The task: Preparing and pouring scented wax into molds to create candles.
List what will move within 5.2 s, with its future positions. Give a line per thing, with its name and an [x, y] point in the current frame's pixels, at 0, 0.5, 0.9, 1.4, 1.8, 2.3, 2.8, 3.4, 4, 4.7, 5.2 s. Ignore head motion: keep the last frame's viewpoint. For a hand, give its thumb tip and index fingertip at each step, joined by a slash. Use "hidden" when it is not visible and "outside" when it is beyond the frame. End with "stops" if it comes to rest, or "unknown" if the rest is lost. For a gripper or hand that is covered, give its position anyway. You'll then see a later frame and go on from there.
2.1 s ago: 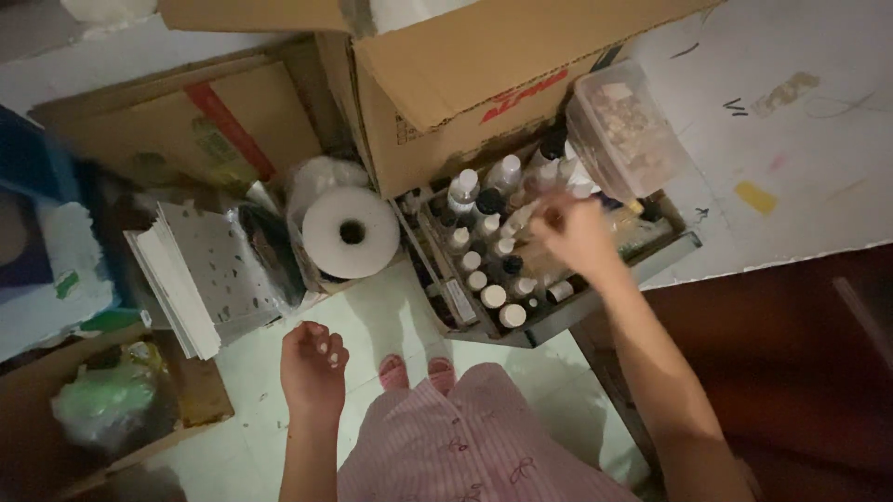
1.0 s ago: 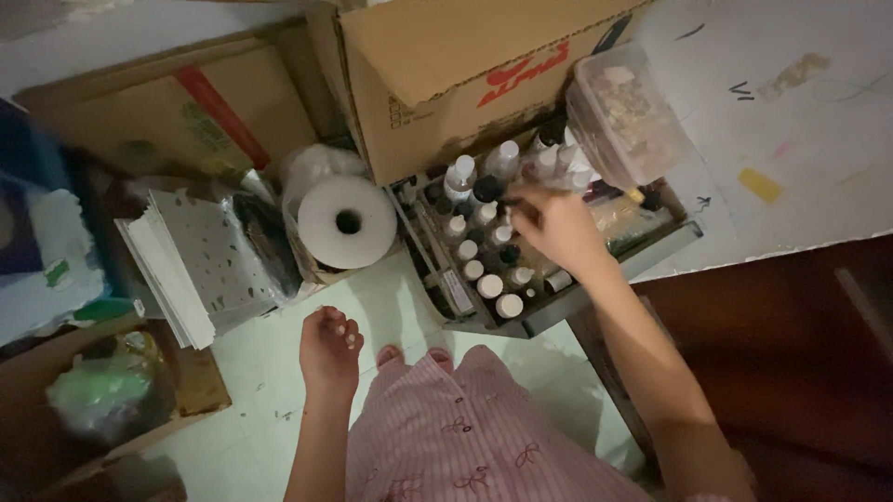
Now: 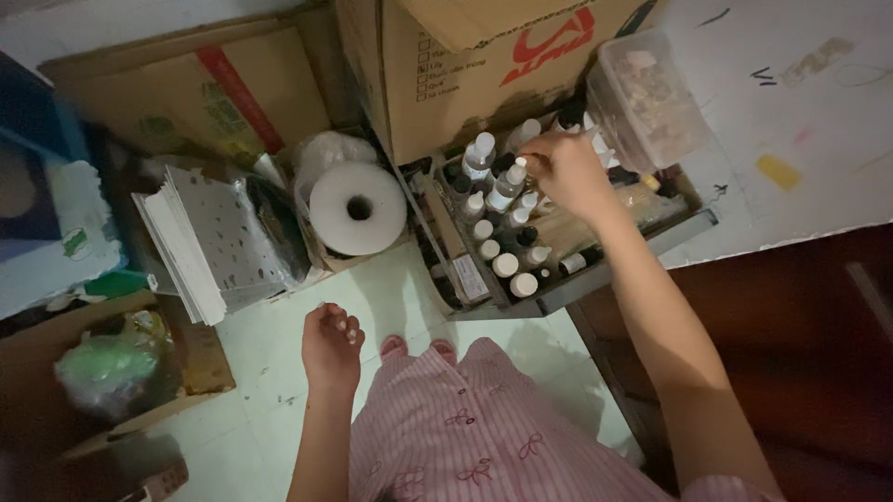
clear fragrance bottle with white label: [536, 257] [536, 257] [536, 257] [536, 257] [519, 252] [502, 247] [518, 240] [492, 233] outside outside hidden
small clear bottle with white nozzle: [518, 218] [520, 220] [510, 211] [501, 205] [501, 205] hidden hidden hidden hidden hidden hidden
white nozzle bottle cap: [541, 252] [541, 252] [541, 252] hidden hidden hidden [532, 223] [497, 207] outside outside hidden
left hand: [324, 306]/[334, 316] [327, 313]/[337, 322] [321, 311]/[331, 321] [319, 317]/[330, 326] [319, 310]/[328, 321] [482, 234]/[495, 225] [495, 217]/[507, 206] [480, 256]/[468, 210] outside outside outside
right hand: [527, 163]/[523, 153] [523, 214]/[523, 200] [527, 187]/[527, 171] [517, 236]/[522, 212] [510, 260]/[509, 242] [520, 226]/[514, 219] [531, 221]/[538, 199] [489, 191]/[506, 170] [246, 498]/[260, 479] outside outside

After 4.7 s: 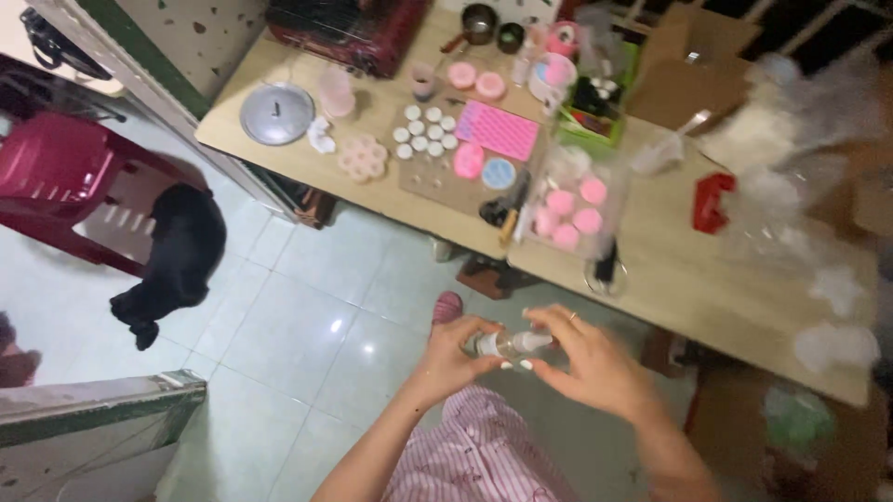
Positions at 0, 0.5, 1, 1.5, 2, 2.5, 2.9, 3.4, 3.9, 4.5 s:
clear fragrance bottle with white label: [500, 344] [424, 141] [385, 80] [360, 70] [361, 71] [367, 72] [368, 61] [372, 47] stops
white nozzle bottle cap: [536, 340] [455, 145] [513, 102] [533, 101] stops
clear plastic pipette: hidden hidden hidden hidden hidden [425, 63] [430, 52] [406, 55] stops
left hand: [503, 365]/[499, 333] [432, 174]/[427, 151] [394, 101]/[389, 83] [370, 91]/[360, 77] [374, 91]/[363, 78] [378, 88]/[370, 76] [374, 80]/[367, 62] [371, 70]/[370, 46] stops
right hand: [529, 363]/[532, 330] [464, 145]/[461, 129] [511, 99]/[515, 98] [564, 104]/[562, 107] [629, 65]/[625, 71] [443, 68]/[445, 65] [452, 47]/[452, 46] [425, 54]/[426, 55] [416, 53]/[418, 53] [416, 54]/[419, 55]

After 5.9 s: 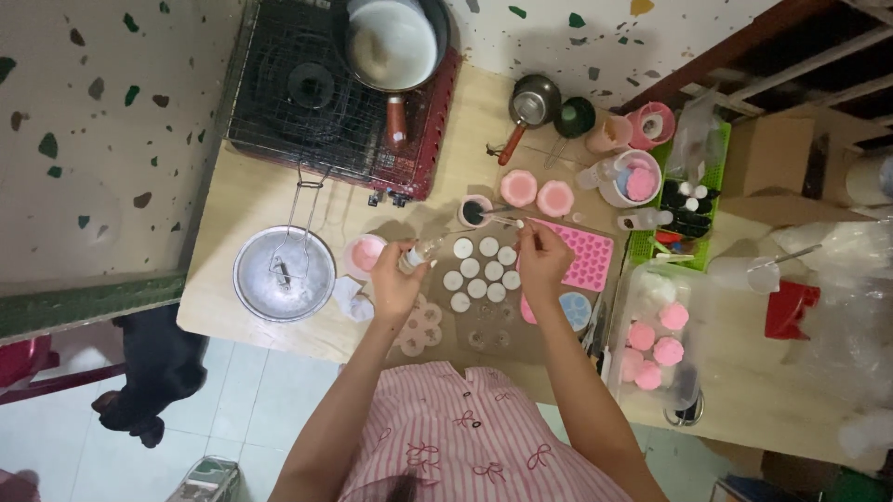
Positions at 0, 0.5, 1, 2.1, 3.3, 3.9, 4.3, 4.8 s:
clear fragrance bottle with white label: [416, 257] [415, 256] [419, 254] [426, 250] [487, 278] outside outside outside
white nozzle bottle cap: [625, 222] [625, 222] [625, 222] [625, 222] [527, 281] outside outside outside
left hand: [426, 263]/[413, 244] [426, 263]/[412, 244] [432, 259]/[417, 241] [436, 256]/[424, 239] [487, 293]/[482, 269] outside/[656, 499] outside outside
right hand: [526, 225]/[522, 228] [527, 237]/[529, 229] [525, 242]/[527, 235] [762, 222]/[761, 224] [558, 296]/[562, 281] outside outside outside

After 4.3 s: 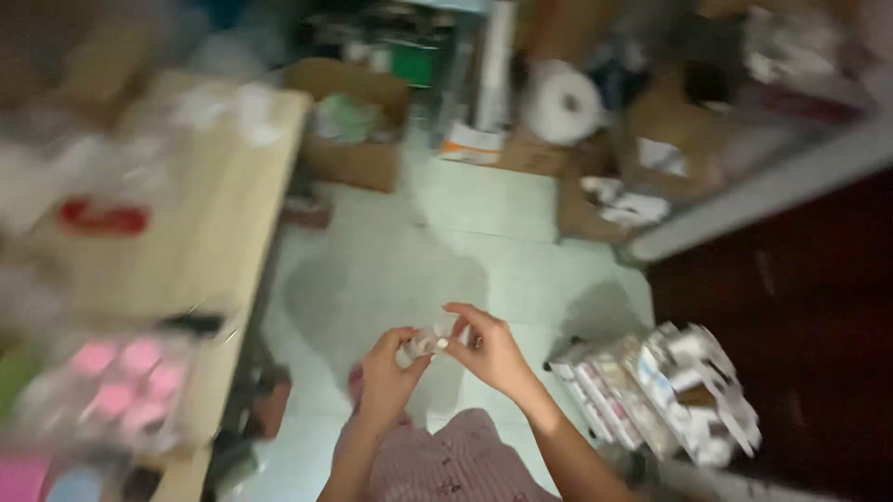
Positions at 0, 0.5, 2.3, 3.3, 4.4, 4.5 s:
clear fragrance bottle with white label: [419, 346] [592, 276] hidden hidden hidden hidden
white nozzle bottle cap: [444, 332] [601, 284] hidden hidden hidden hidden
left hand: [430, 357]/[415, 334] [593, 284]/[588, 264] [454, 284]/[457, 276] outside outside outside
right hand: [443, 343]/[451, 320] [608, 281]/[615, 277] [677, 170]/[673, 165] outside outside outside

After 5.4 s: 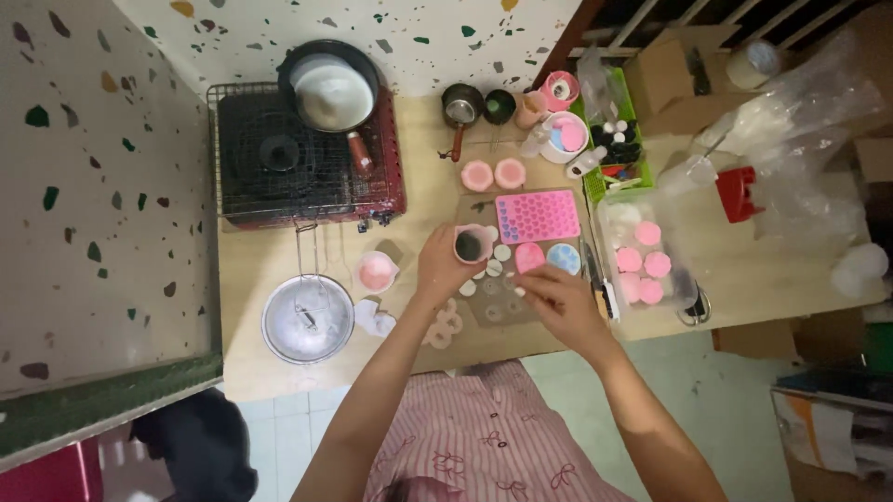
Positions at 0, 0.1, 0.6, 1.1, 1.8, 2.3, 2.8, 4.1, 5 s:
pink cup of dark wax: [472, 244] [472, 247] [476, 251] [476, 272] [341, 343] [477, 268] [559, 250] [594, 264] [642, 271]
small metal stirring spoon: [505, 273] [510, 270] [529, 256] [537, 296] [368, 273] stops
black handheld electric frother: [687, 289] [687, 289] [687, 289] [687, 289] [687, 289] [687, 289] [713, 284] outside outside
left hand: [487, 261]/[471, 234] [490, 262]/[472, 236] [491, 265]/[473, 237] [488, 283]/[468, 253] [355, 337]/[325, 330] [457, 277]/[435, 262] [525, 269]/[499, 247] [589, 274]/[575, 247] [633, 285]/[626, 250]
right hand: [531, 292]/[518, 276] [533, 295]/[520, 279] [583, 270]/[570, 260] [562, 283]/[554, 274] [432, 301]/[431, 280] [658, 337]/[654, 338] [691, 287]/[683, 296] [854, 217]/[833, 212] [890, 223]/[861, 210]

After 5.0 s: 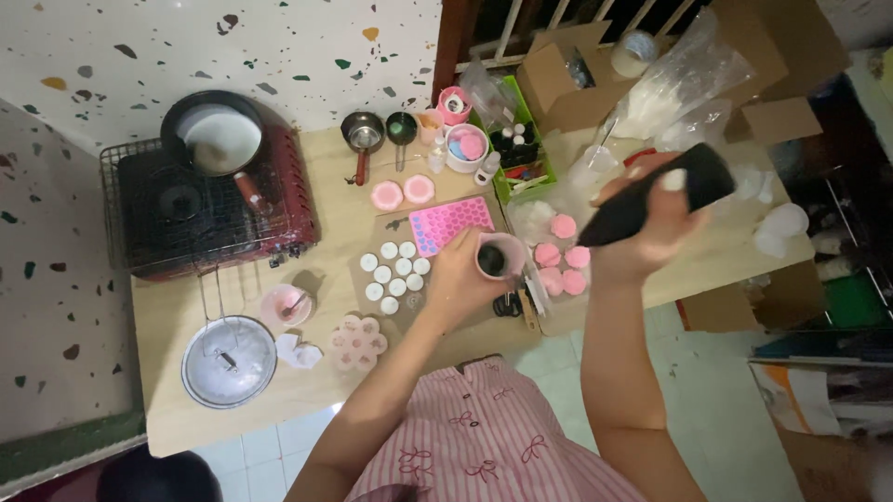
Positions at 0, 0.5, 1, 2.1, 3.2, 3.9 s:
black handheld electric frother: [653, 198] [633, 208] [632, 209] [599, 226] [582, 229] [584, 228]
right hand: [671, 177]/[655, 170] [624, 196]/[626, 186] [607, 193]/[607, 189] [578, 205]/[576, 210] [556, 210]/[576, 210] [557, 206]/[560, 211]

